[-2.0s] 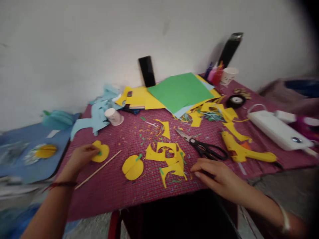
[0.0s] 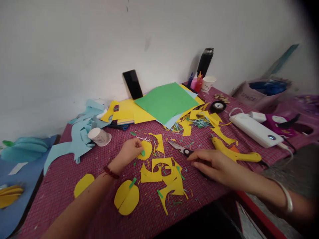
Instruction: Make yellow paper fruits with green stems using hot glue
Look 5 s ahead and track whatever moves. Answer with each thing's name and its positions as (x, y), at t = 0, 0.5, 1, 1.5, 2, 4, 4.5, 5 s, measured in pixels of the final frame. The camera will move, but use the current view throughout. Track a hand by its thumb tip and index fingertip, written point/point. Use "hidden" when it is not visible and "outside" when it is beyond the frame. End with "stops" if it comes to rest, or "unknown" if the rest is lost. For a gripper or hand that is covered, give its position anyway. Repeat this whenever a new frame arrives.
small green paper leaf: (143, 153) (140, 154) (138, 154) (139, 159) stops
red pencil: hidden hidden hidden hidden hidden hidden (178, 128) (145, 145)
left hand: (144, 147)/(141, 147) (139, 153)/(140, 156) (127, 159)/(139, 153) (134, 159)/(143, 155) (133, 159)/(143, 156) (132, 159)/(144, 157) (134, 158)/(143, 152) (134, 159)/(142, 155)
right hand: (193, 164)/(187, 165) (229, 192)/(218, 188) (237, 185)/(224, 181) (199, 159)/(193, 157) (185, 138)/(178, 135) (204, 85)/(206, 89) (180, 131)/(177, 125) (149, 154)/(145, 155)

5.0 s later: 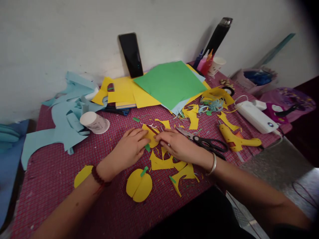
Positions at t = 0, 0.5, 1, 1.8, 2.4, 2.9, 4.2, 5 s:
small green paper leaf: (148, 147) (150, 141) (152, 135) stops
red pencil: (157, 133) (158, 130) (160, 128) (173, 125) (172, 137) stops
left hand: (143, 147)/(151, 142) (140, 141)/(143, 144) (150, 132)/(153, 134) (142, 144)/(152, 144) (142, 144)/(154, 139) stops
right hand: (161, 142)/(157, 142) (162, 141)/(156, 140) (163, 137)/(158, 138) (175, 122)/(170, 126) (162, 136)/(159, 135) (162, 134)/(160, 136) (166, 135)/(164, 139) (166, 134)/(164, 137)

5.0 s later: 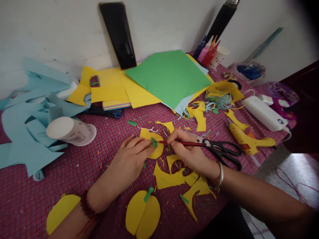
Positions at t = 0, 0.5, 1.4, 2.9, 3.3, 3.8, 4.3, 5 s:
small green paper leaf: (155, 143) (154, 142) (154, 142) (154, 142) (154, 142) (154, 142) (148, 139) (159, 158)
red pencil: (182, 143) (181, 143) (182, 144) (182, 145) (181, 145) (183, 146) (189, 138) (182, 150)
left hand: (143, 155)/(155, 149) (143, 155)/(154, 150) (144, 155)/(155, 149) (144, 155)/(155, 149) (143, 155)/(154, 150) (142, 155)/(155, 151) (140, 149)/(150, 142) (157, 164)/(153, 162)
right hand: (174, 142)/(172, 146) (171, 142)/(169, 146) (173, 143)/(171, 148) (173, 144)/(170, 150) (172, 144)/(171, 150) (173, 145)/(172, 151) (179, 136)/(175, 138) (165, 162)/(165, 149)

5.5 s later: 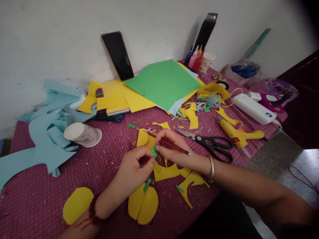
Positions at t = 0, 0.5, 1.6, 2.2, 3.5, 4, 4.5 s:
small green paper leaf: (155, 152) (156, 144) stops
red pencil: (172, 145) (166, 146) (169, 143) (173, 139) (179, 147) stops
left hand: (151, 158)/(150, 163) (145, 154)/(154, 151) (141, 152)/(152, 150) (145, 153)/(155, 150) stops
right hand: (158, 147)/(159, 144) (159, 140)/(156, 141) (159, 140)/(157, 141) (161, 134)/(161, 136) (166, 144)/(165, 147) (167, 144)/(166, 148) (168, 145)/(167, 149)

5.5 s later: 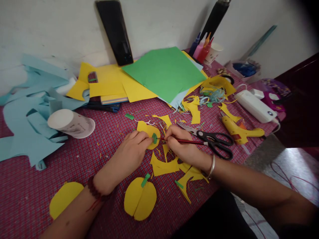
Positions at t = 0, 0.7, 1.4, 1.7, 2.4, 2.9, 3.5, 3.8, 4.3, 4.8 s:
small green paper leaf: (155, 138) (155, 138) (154, 138) (154, 138) (155, 138) (154, 138) (154, 137) (151, 136) (152, 145) (154, 165)
red pencil: (182, 141) (182, 141) (181, 140) (181, 142) (183, 141) (181, 143) (202, 125) (194, 120) (184, 114) (184, 114)
left hand: (144, 147)/(152, 144) (146, 148)/(153, 146) (146, 148)/(154, 147) (148, 150)/(154, 149) (146, 149)/(154, 148) (146, 149)/(154, 148) (148, 138)/(151, 134) (157, 136)/(152, 132) (147, 148)/(148, 152) (150, 186)/(160, 175)
right hand: (170, 137)/(168, 141) (168, 139)/(166, 142) (169, 139)/(168, 143) (166, 139)/(165, 143) (170, 139)/(168, 143) (167, 141)/(165, 145) (197, 123)/(191, 122) (194, 106)/(182, 105) (181, 160)/(175, 160) (156, 167)/(157, 171)

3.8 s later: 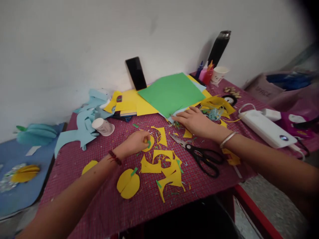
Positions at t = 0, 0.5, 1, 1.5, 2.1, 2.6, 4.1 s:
small green paper leaf: (149, 143) (137, 145) (133, 157) (138, 176) stops
red pencil: (184, 135) (179, 129) stops
left hand: (152, 143)/(151, 140) (133, 146)/(133, 149) (129, 169)/(135, 163) (142, 209)/(143, 194) (142, 204)/(142, 189) stops
right hand: (182, 123)/(173, 121) (152, 159)/(148, 157) (134, 158)/(136, 162) (142, 176)/(141, 178) (138, 177)/(141, 178) (138, 176)/(141, 176) (138, 174)/(141, 176)

